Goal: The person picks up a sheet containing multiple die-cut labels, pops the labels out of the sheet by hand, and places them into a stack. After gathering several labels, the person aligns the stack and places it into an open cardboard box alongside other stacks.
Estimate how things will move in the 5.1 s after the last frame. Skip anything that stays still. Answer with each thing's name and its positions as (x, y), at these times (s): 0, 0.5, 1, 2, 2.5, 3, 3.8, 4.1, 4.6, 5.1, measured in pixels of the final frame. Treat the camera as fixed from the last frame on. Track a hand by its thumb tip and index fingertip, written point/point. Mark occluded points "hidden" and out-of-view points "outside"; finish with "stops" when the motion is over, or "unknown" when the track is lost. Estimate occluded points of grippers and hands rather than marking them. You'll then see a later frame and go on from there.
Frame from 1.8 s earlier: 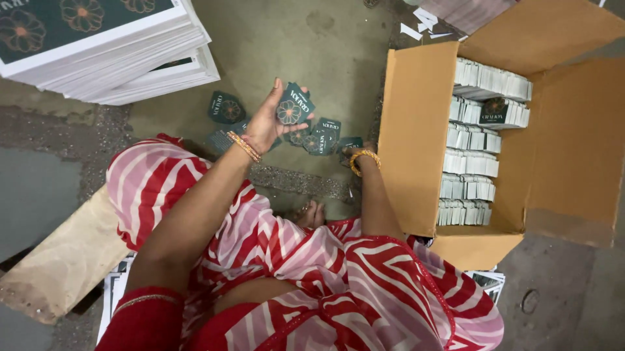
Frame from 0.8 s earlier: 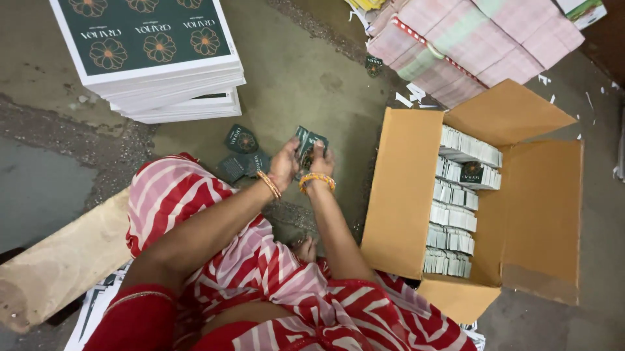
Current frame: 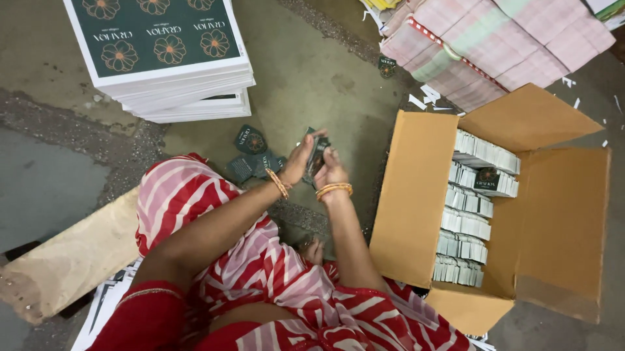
thick stack of green labels: (314, 153) (313, 151) (322, 159) (295, 141) (301, 149) (313, 175) (318, 169) (316, 164) (316, 174) (320, 163)
green flower label: (335, 174) (335, 174) (335, 174) (335, 174) (330, 179) (335, 175) (328, 168) (335, 168) (320, 173) (338, 154)
left hand: (306, 136)/(325, 132) (320, 143)/(335, 136) (326, 162)/(335, 155) (301, 118)/(306, 117) (310, 128)/(316, 132) (333, 150)/(337, 172) (329, 146)/(341, 164) (325, 141)/(343, 158) (328, 145)/(330, 172) (323, 131)/(343, 156)
right hand: (326, 149)/(323, 143) (337, 155)/(352, 132) (310, 178)/(340, 130) (330, 184)/(352, 164) (334, 185)/(342, 173) (343, 171)/(338, 162) (333, 171)/(341, 158) (351, 167)/(351, 162) (330, 168)/(328, 161) (350, 157)/(352, 155)

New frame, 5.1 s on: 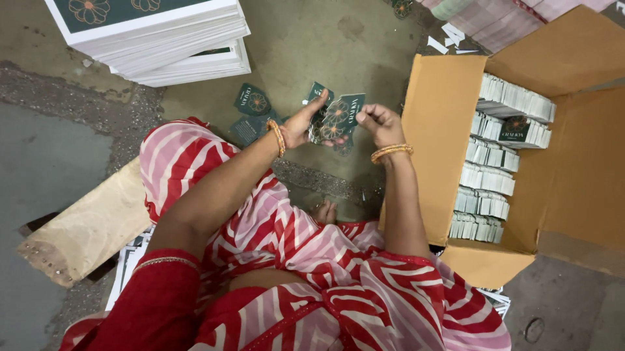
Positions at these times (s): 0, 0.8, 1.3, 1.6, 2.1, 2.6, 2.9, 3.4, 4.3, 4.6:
thick stack of green labels: (323, 126) (319, 129) (311, 119) (309, 120) (308, 120) (322, 135) (326, 132) (320, 125) stops
green flower label: (317, 130) (317, 130) (335, 138) (337, 145) (344, 143) (342, 124) hidden hidden hidden hidden
left hand: (324, 88)/(349, 116) (332, 106)/(340, 118) (318, 105)/(331, 103) (317, 103)/(329, 102) (318, 100)/(327, 103) (329, 101)/(347, 132) (331, 103)/(345, 130) (319, 89)/(339, 109) (321, 92)/(336, 111) (323, 93)/(342, 117)
right hand: (356, 117)/(358, 114) (347, 117)/(348, 105) (338, 152)/(341, 122) (342, 157)/(348, 129) (342, 154)/(343, 141) (337, 136)/(339, 116) (342, 131)/(336, 106) (311, 147)/(334, 89) (308, 137)/(347, 85) (352, 107)/(370, 86)

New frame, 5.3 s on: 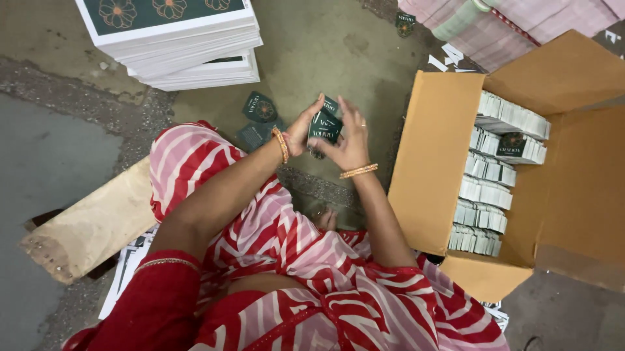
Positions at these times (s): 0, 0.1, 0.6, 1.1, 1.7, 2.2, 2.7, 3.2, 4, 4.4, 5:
thick stack of green labels: (324, 130) (320, 135) (324, 134) (324, 130) (319, 134) (332, 127) (328, 129) (328, 132) (297, 88) (303, 91) (318, 108)
green flower label: hidden hidden hidden hidden hidden hidden hidden hidden (315, 131) (316, 134) (356, 105)
left hand: (320, 94)/(342, 114) (319, 91)/(345, 108) (330, 107)/(348, 120) (320, 96)/(344, 111) (319, 94)/(341, 119) (322, 103)/(343, 114) (334, 115)/(337, 104) (336, 126)/(341, 113) (305, 79)/(295, 62) (311, 81)/(304, 66) (327, 100)/(330, 96)
right hand: (310, 144)/(340, 96) (303, 164)/(338, 98) (304, 153)/(338, 106) (313, 153)/(343, 92) (305, 157)/(337, 97) (318, 149)/(357, 89) (316, 150)/(350, 90) (313, 155)/(351, 91) (302, 137)/(341, 119) (305, 140)/(334, 117) (354, 108)/(369, 85)

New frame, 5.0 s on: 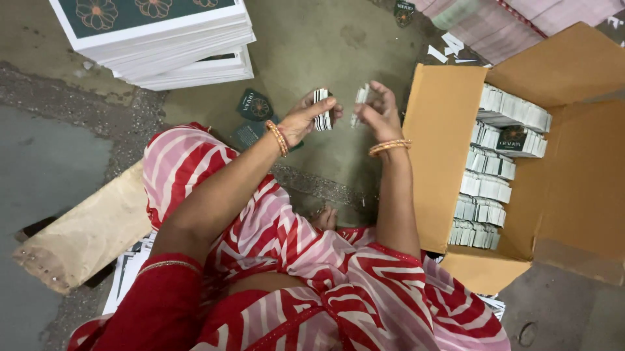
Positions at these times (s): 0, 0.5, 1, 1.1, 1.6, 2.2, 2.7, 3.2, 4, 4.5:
thick stack of green labels: (322, 109) (323, 110) (323, 112) (322, 116) (321, 136) (329, 125) (328, 127) (327, 128) (341, 117) (516, 129)
green flower label: (360, 104) (335, 103) hidden hidden hidden hidden hidden hidden hidden hidden
left hand: (331, 100)/(333, 97) (324, 96)/(321, 109) (317, 92)/(337, 99) (319, 96)/(336, 101) (335, 121)/(338, 135) (317, 144)/(318, 107) (312, 143)/(319, 105) (311, 130)/(319, 115) (333, 120)/(337, 108) (335, 100)/(326, 67)
right hand: (358, 108)/(373, 84) (324, 112)/(357, 85) (312, 147)/(347, 68) (310, 141)/(335, 70) (334, 140)/(326, 108) (327, 133)/(333, 120) (326, 138)/(350, 114) (327, 138)/(337, 117) (347, 125)/(353, 110) (504, 134)/(524, 136)

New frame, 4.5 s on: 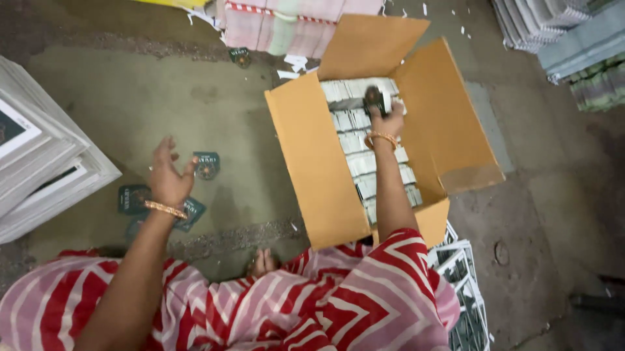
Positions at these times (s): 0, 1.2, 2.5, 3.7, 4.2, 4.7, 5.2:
thick stack of green labels: (378, 101) (386, 108) (361, 106) stops
small bunch of green labels: (205, 165) (205, 165) (205, 165) (211, 157) (215, 176) (232, 178) (233, 176)
green flower label: (134, 199) (134, 199) (134, 199) (147, 178) (198, 164) (225, 179) hidden
left hand: (194, 160)/(165, 135) (206, 169)/(181, 145) (169, 146)/(147, 141) (158, 183)/(129, 176) (203, 170)/(196, 158) (227, 169)/(223, 173) (223, 165)/(217, 160)
right hand: (372, 109)/(389, 103) (384, 112)/(399, 98) (350, 102)/(357, 91) (215, 171)/(218, 146) (227, 176)/(218, 168) (233, 182)/(231, 175) (224, 177)/(226, 163)

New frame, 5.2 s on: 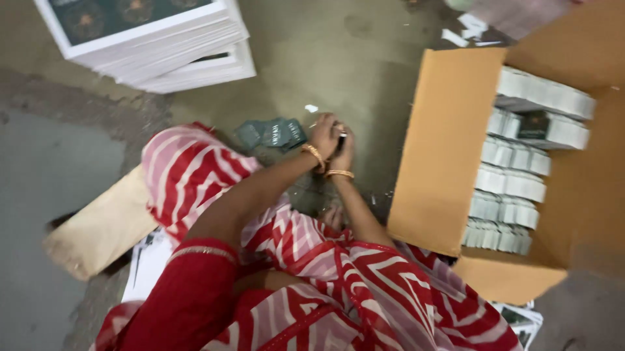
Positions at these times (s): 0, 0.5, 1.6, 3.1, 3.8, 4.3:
small bunch of green labels: (341, 139) (349, 129) (319, 132) (330, 120) (313, 143) (315, 144)
few loose green labels: (250, 134) (259, 132) (305, 138) (320, 116) hidden hidden
left hand: (340, 126)/(337, 118) (248, 139)/(253, 121) (307, 123)/(309, 119) (317, 109)/(314, 116) (293, 124)/(282, 123) (301, 135)/(296, 129)
right hand: (334, 136)/(342, 125) (350, 136)/(355, 129) (326, 139)/(325, 125) (333, 122)/(334, 115) (315, 145)/(315, 141) (317, 145)/(316, 142)

